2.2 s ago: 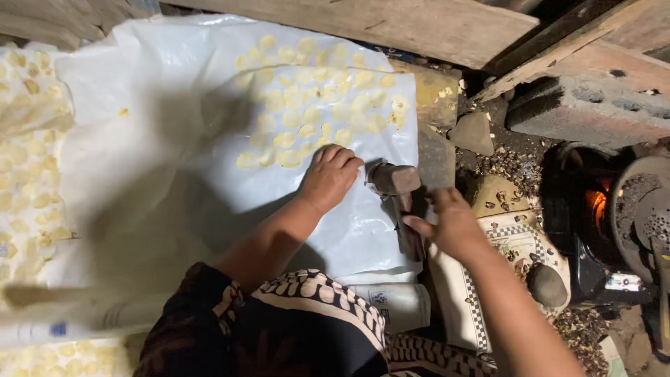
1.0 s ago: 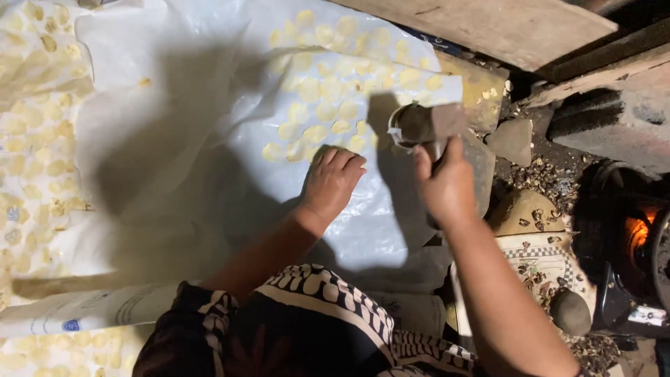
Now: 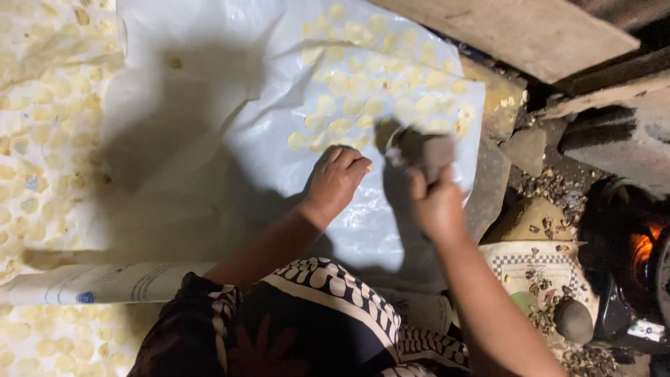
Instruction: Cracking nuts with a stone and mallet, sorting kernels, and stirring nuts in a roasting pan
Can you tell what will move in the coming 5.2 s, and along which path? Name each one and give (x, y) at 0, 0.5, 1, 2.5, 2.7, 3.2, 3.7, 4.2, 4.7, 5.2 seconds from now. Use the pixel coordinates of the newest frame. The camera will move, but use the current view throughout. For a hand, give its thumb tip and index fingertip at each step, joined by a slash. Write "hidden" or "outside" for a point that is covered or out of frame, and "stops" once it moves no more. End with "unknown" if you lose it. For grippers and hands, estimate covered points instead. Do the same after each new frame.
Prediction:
metal mallet with brown handle: (427, 162) (425, 162) (457, 147) (366, 153) (352, 174) (338, 166) (359, 130) (310, 165) (289, 143) (281, 149)
left hand: (367, 168)/(367, 163) (360, 160)/(360, 156) (350, 161)/(350, 150) (308, 181)/(308, 171) (305, 175)/(308, 170) (301, 168)/(295, 155) (293, 171)/(284, 164) (262, 173)/(264, 167) (254, 165)/(241, 140) (240, 168)/(235, 147)
right hand: (415, 175)/(433, 178) (412, 175)/(414, 187) (426, 162)/(426, 184) (354, 171)/(377, 168) (341, 189)/(366, 184) (328, 178)/(344, 184) (342, 159)/(362, 148) (305, 185)/(327, 173) (290, 163)/(309, 149) (287, 166)/(305, 154)

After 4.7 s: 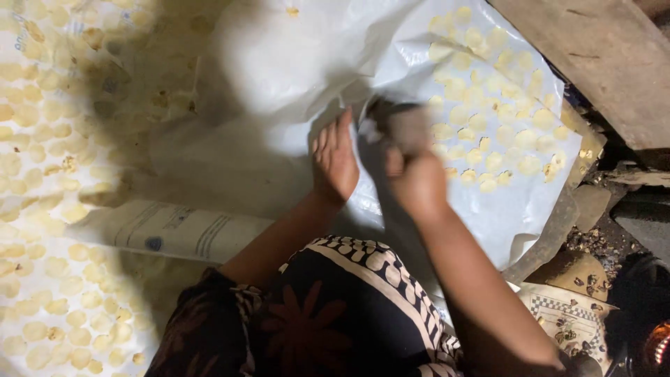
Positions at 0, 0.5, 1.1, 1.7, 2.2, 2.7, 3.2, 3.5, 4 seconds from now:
metal mallet with brown handle: (403, 132) (388, 134) (438, 238) (476, 230) stops
left hand: (346, 141)/(347, 113) (337, 140)/(344, 118) (447, 142)/(467, 101) (446, 162)/(456, 113) (235, 201)/(269, 180) (401, 139)/(384, 138) (491, 151)/(478, 149) (462, 177)/(454, 174) (404, 235)/(385, 252)
right hand: (396, 152)/(417, 144) (387, 153)/(406, 147) (432, 256)/(445, 252) (533, 299)/(517, 275) outside outside outside outside outside

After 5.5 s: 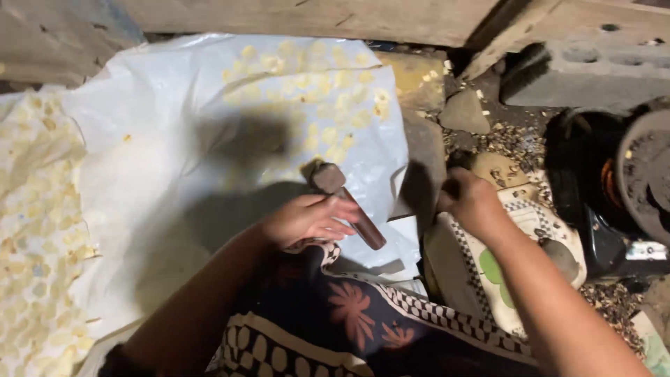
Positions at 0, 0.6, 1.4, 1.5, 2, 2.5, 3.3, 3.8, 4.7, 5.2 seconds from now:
metal mallet with brown handle: (343, 199) (337, 178) (384, 133) (388, 121) (389, 117) (356, 160) (380, 180) stops
left hand: (332, 196)/(353, 207) (300, 156)/(304, 165) (329, 155)/(327, 137) (331, 200)/(321, 170) (336, 201)/(321, 160) (317, 201)/(308, 165) (496, 233)/(530, 224) (519, 304)/(510, 293) (493, 249)/(517, 250) (506, 261)/(528, 249)
right hand: (438, 201)/(442, 190) (332, 198)/(350, 190) (379, 147)/(398, 143) (382, 140)/(404, 140) (377, 137)/(397, 137) (350, 177)/(360, 173) outside outside outside outside

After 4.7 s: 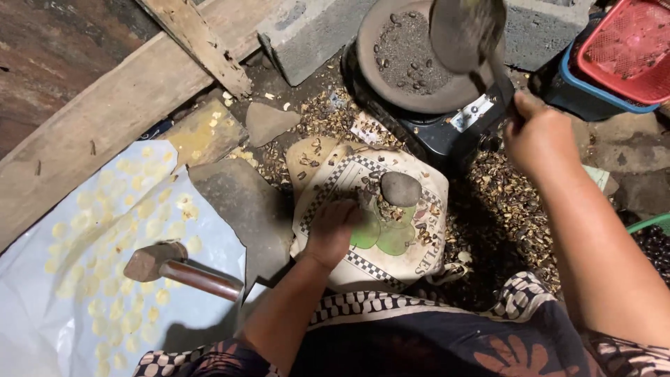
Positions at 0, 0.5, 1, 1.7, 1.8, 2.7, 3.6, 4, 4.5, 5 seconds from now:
perforated skimmer with wooden handle: (488, 58) (442, 96) (442, 77) (445, 78) (441, 81) (430, 90) (448, 77) (450, 87) (447, 86) (451, 81)
left hand: (345, 227)/(361, 214) (359, 231)/(362, 209) stops
right hand: (512, 126)/(512, 100) (477, 131)/(475, 128) (480, 122)/(483, 117) (480, 123)/(483, 120) (481, 123)/(482, 119) (475, 129)/(472, 125) (492, 119)/(489, 115) (488, 128)/(488, 125) stops

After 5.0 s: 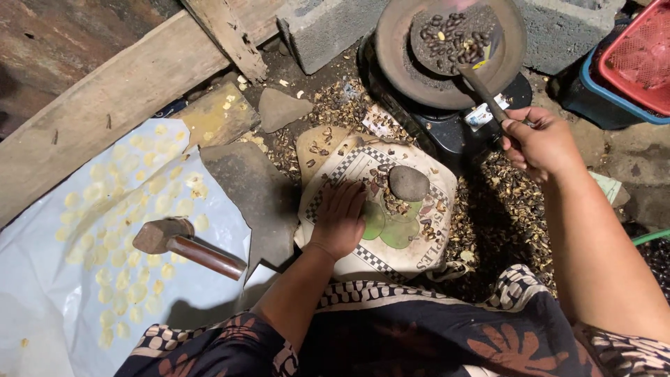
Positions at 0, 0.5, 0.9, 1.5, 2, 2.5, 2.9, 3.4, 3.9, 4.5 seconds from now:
perforated skimmer with wooden handle: (469, 75) (459, 79) (449, 92) stops
left hand: (360, 218)/(366, 193) (360, 216)/(365, 193) (366, 214)/(371, 191) (369, 220)/(374, 196) (359, 222)/(373, 201) (358, 236)/(372, 209) (367, 253)/(377, 223) (384, 252)/(390, 221) (389, 250)/(394, 220) (389, 271)/(404, 247)
right hand: (506, 122)/(507, 118) (503, 124)/(502, 120) (473, 132)/(471, 126) (512, 313)/(511, 308) outside outside outside/(504, 376) outside outside (466, 143)/(465, 150)

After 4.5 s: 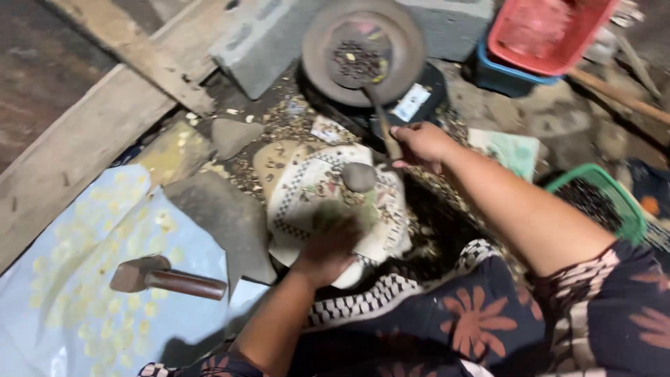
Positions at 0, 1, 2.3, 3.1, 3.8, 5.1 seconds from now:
perforated skimmer with wooden handle: (372, 92) (369, 83) (374, 86) (368, 85) (374, 74) (379, 85)
round grey stone: (358, 177) (358, 177) (443, 108) (346, 211) stops
apple-print mat with checkered border: (337, 209) (333, 210) (382, 199) (330, 207) stops
left hand: (356, 258)/(365, 233) (300, 177)/(301, 170) (369, 168)/(381, 143) (328, 197)/(326, 197) (316, 198)/(307, 183) (322, 201)/(310, 183)
right hand: (393, 129)/(397, 136) (415, 116)/(405, 102) (419, 132)/(428, 77) (407, 110)/(405, 112) (421, 112)/(411, 98) (429, 120)/(432, 117)

